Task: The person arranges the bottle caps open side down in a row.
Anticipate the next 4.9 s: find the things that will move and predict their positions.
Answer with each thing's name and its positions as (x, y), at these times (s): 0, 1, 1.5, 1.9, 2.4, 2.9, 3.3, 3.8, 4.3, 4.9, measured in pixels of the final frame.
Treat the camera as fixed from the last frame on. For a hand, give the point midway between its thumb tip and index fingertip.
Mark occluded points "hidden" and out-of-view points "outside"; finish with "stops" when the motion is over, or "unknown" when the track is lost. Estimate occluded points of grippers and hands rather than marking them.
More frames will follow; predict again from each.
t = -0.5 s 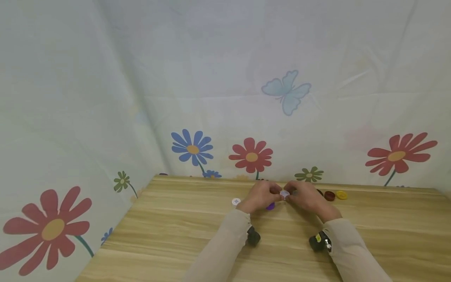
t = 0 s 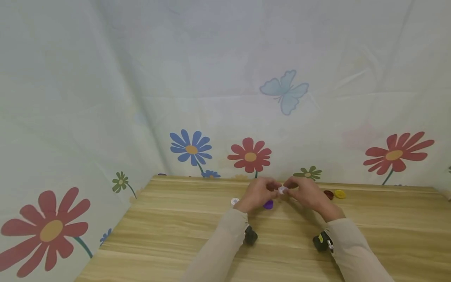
white bottle cap with purple print: (282, 190) (283, 187) (283, 188) (284, 188) (284, 189) (283, 190) (282, 193) (282, 194) (282, 197) (282, 201)
left hand: (275, 189) (275, 187) (276, 186) (276, 187) (275, 189) (275, 190) (276, 193) (275, 194) (276, 197) (276, 200)
right hand: (278, 188) (278, 187) (279, 186) (280, 186) (280, 189) (279, 191) (279, 194) (279, 195) (279, 197) (279, 201)

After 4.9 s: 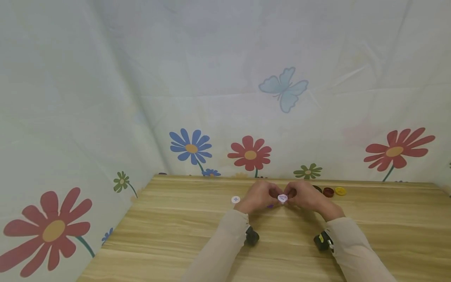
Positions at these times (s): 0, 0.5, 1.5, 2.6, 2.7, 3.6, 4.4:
left hand: (276, 198) (276, 199) (279, 198) (290, 191) (291, 191) (289, 192) (290, 188)
right hand: (279, 199) (279, 200) (282, 196) (294, 192) (294, 192) (294, 191) (295, 188)

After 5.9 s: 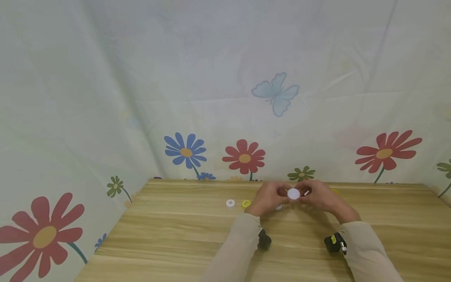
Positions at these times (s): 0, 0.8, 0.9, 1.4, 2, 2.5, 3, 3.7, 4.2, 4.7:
plain translucent white bottle cap: (294, 193) (292, 199) (292, 199) (292, 201) (292, 203) stops
left hand: (286, 194) (285, 198) (285, 199) (285, 201) (285, 202) (285, 203) (286, 202) (293, 192) (296, 191) (299, 191)
right hand: (289, 195) (288, 200) (288, 201) (288, 203) (289, 204) (288, 204) (290, 203) (300, 191) (304, 191) (303, 194)

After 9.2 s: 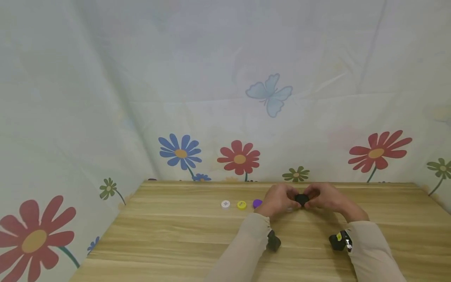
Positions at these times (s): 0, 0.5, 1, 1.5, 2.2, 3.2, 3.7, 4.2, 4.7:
left hand: (293, 199) (293, 202) (293, 202) (293, 202) (302, 194) (309, 191) (310, 193) (309, 193) (308, 189)
right hand: (299, 199) (299, 201) (300, 202) (300, 203) (307, 191) (312, 191) (311, 192) (311, 190) (310, 186)

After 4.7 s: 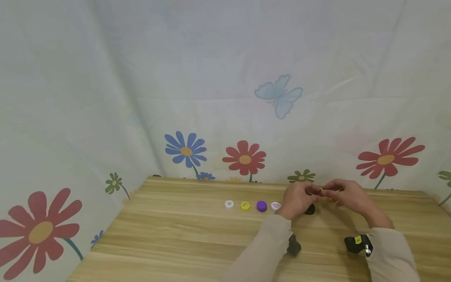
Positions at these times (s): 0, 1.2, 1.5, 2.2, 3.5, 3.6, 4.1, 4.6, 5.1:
dark red bottle cap: (321, 193) (320, 194) (321, 194) (320, 199) (321, 206) (321, 206) (322, 207) stops
left hand: (314, 193) (313, 192) (313, 193) (312, 196) (314, 205) (314, 205) (317, 203) (318, 198) (321, 194)
right hand: (316, 190) (316, 190) (314, 193) (314, 199) (316, 207) (316, 206) (318, 204) (328, 194) (330, 194)

